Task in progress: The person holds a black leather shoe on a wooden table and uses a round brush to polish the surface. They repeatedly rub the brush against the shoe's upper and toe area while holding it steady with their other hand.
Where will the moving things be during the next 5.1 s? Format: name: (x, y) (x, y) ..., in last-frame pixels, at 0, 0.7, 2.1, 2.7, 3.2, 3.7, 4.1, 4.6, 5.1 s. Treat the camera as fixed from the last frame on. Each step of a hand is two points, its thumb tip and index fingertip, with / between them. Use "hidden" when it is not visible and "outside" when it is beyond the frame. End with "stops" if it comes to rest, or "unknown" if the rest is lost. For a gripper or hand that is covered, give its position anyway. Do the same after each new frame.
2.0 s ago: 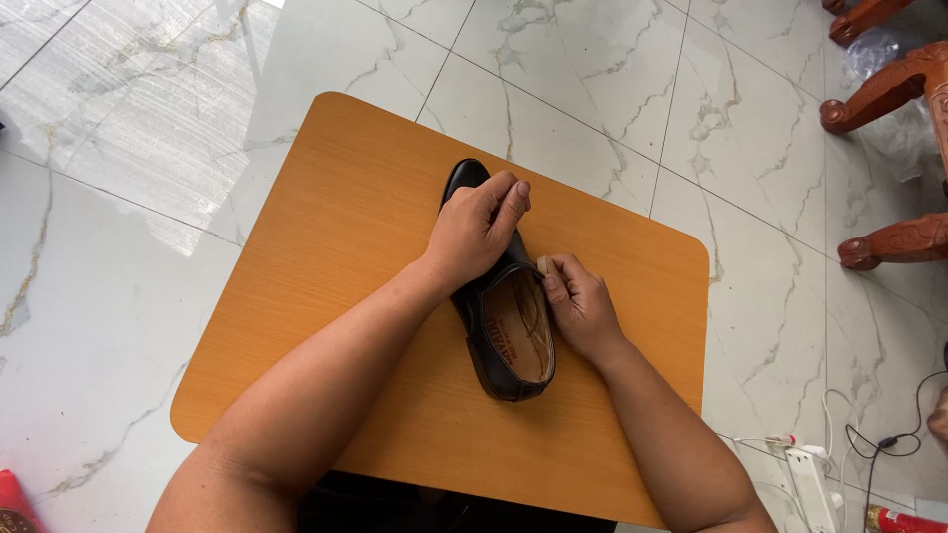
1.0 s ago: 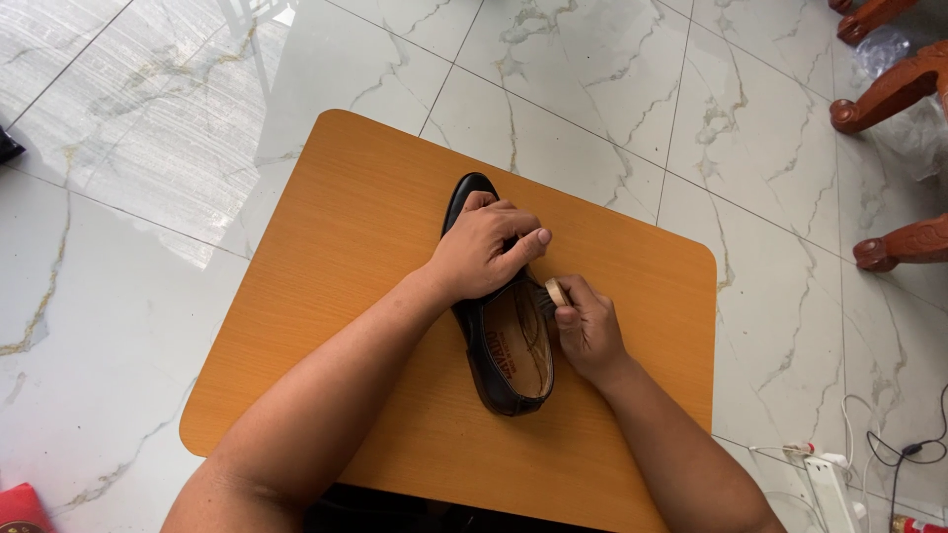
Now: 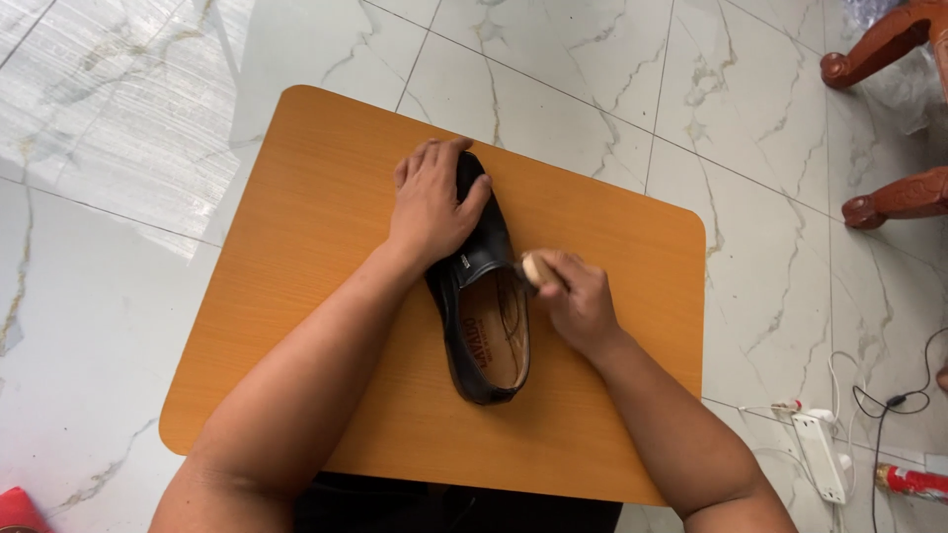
black leather shoe: (477, 277) (475, 322) (476, 312) (475, 313) (473, 321) (467, 316) (474, 320) (482, 302) (482, 300)
round wooden shoe brush: (533, 271) (518, 320) (536, 276) (540, 258) (524, 300) (537, 246) (525, 270) (541, 296) (523, 280)
left hand: (485, 182)/(468, 146) (541, 214)/(522, 217) (533, 222)/(504, 233) (531, 225)/(502, 233) (526, 221)/(507, 230) (518, 232)/(500, 227) (522, 229)/(516, 227) stops
right hand: (546, 290)/(526, 259) (519, 348)/(520, 309) (524, 289)/(549, 283) (530, 264)/(554, 272) (515, 321)/(536, 304) (526, 253)/(541, 248) (514, 271)/(516, 273) (541, 287)/(566, 300) (522, 274)/(555, 290)

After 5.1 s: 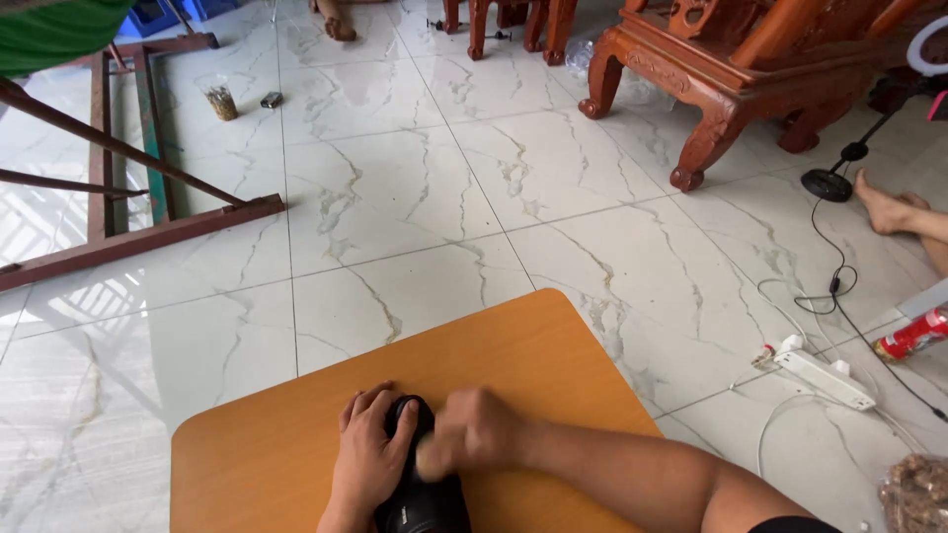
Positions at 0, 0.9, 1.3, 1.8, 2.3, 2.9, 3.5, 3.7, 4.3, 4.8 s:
round wooden shoe brush: (432, 456) (443, 451) (447, 483) (450, 471) (442, 451) (453, 463) (452, 506) (448, 433) (460, 484) (448, 457)
right hand: (427, 454)/(464, 442) (437, 450)/(479, 437) (441, 486)/(476, 475) (446, 477)/(479, 461) (439, 452)/(473, 443) (447, 462)/(481, 452) (448, 503)/(481, 483) (442, 431)/(486, 426) (454, 488)/(490, 469) (441, 462)/(482, 447)

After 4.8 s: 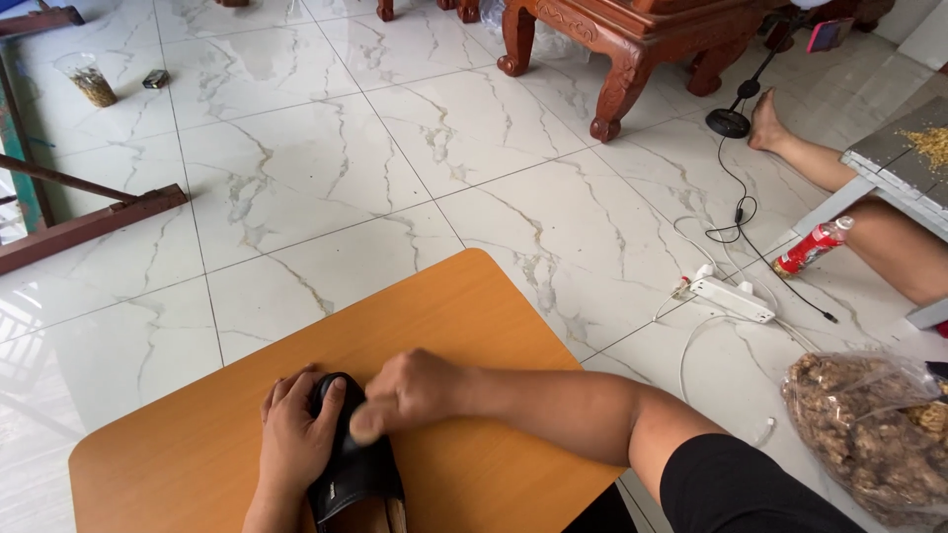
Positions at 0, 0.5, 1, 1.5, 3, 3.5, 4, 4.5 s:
black leather shoe: (355, 474) (360, 474) (359, 484) (354, 466) (345, 452) (345, 452) (334, 458) (338, 481)
round wooden shoe brush: (369, 422) (371, 443) (342, 393) (322, 382) (316, 384) (312, 375) (336, 359) (350, 386)
left hand: (339, 386)/(334, 384) (343, 402)/(329, 411) (322, 423)/(314, 430) (303, 389)/(295, 403) (278, 381)/(297, 390) (277, 381)/(296, 392) (305, 363)/(287, 378) (299, 386)/(284, 400)
right hand: (359, 427)/(406, 407) (363, 449)/(401, 422) (334, 390)/(367, 388) (317, 377)/(358, 373) (321, 398)/(329, 379) (314, 388)/(333, 372) (339, 358)/(340, 358) (329, 364)/(367, 376)

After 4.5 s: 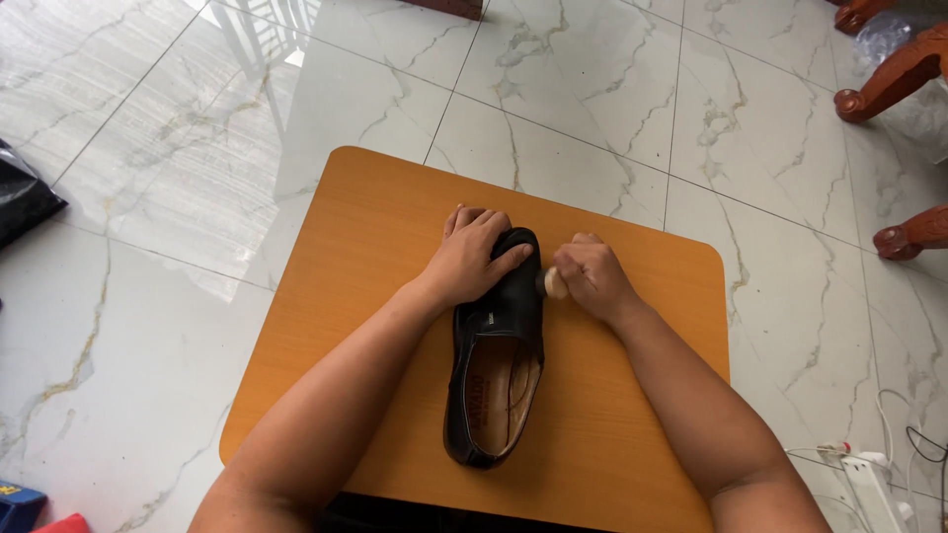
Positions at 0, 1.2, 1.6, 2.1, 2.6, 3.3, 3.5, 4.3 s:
round wooden shoe brush: (555, 281) (553, 316) (554, 329) (546, 349) (555, 315) (545, 347) (558, 300) (551, 318)
right hand: (561, 251)/(569, 284) (551, 294)/(567, 308) (558, 317)/(551, 316) (545, 329)/(564, 333) (554, 297)/(565, 311) (541, 329)/(546, 336) (557, 283)/(575, 300) (553, 302)/(550, 307)

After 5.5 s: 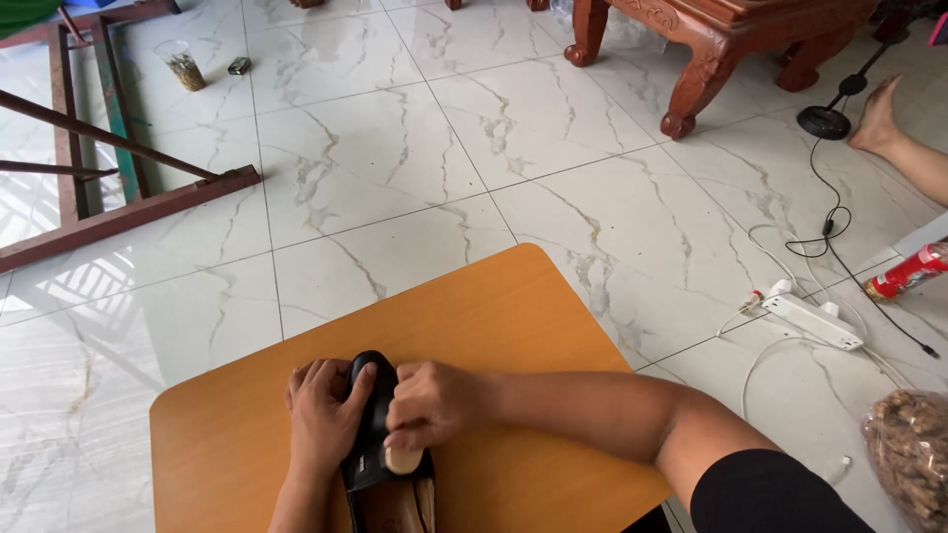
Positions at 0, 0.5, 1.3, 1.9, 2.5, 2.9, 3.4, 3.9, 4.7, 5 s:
black leather shoe: (385, 462) (391, 462) (379, 463) (387, 478) (385, 481) (395, 473) (389, 484) stops
round wooden shoe brush: (403, 453) (409, 380) (410, 395) (410, 372) (410, 413) (405, 388) (397, 410) (405, 440) (408, 408) (408, 447)
left hand: (370, 371)/(356, 386) (377, 367)/(365, 382) (359, 362)/(342, 373) (364, 378)/(348, 384) (362, 374)/(347, 385) (367, 364)/(366, 377) (384, 365)/(370, 378) (382, 362)/(377, 371) stops
right hand: (390, 447)/(402, 431) (394, 370)/(424, 365) (398, 384)/(411, 375) (395, 355)/(422, 356) (392, 402)/(416, 393) (392, 376)/(418, 369) (379, 396)/(406, 392) (386, 427)/(419, 417) (394, 396)/(420, 388) (387, 435)/(418, 424)

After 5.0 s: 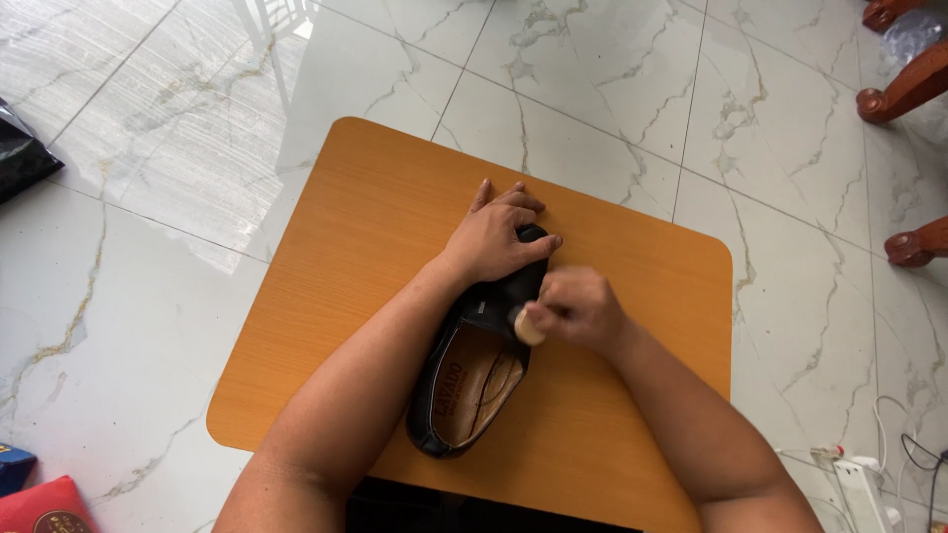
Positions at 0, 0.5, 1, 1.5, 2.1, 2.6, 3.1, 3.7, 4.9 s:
round wooden shoe brush: (529, 326) (550, 289) (555, 279) (542, 302) (526, 339) (532, 318) (539, 295) (534, 310) (536, 353)
right hand: (523, 303)/(549, 315) (549, 268)/(571, 282) (556, 259)/(574, 276) (538, 283)/(562, 295) (519, 315)/(546, 329) (529, 301)/(549, 312) (539, 281)/(562, 292) (523, 333)/(536, 298) (503, 387)/(533, 348)

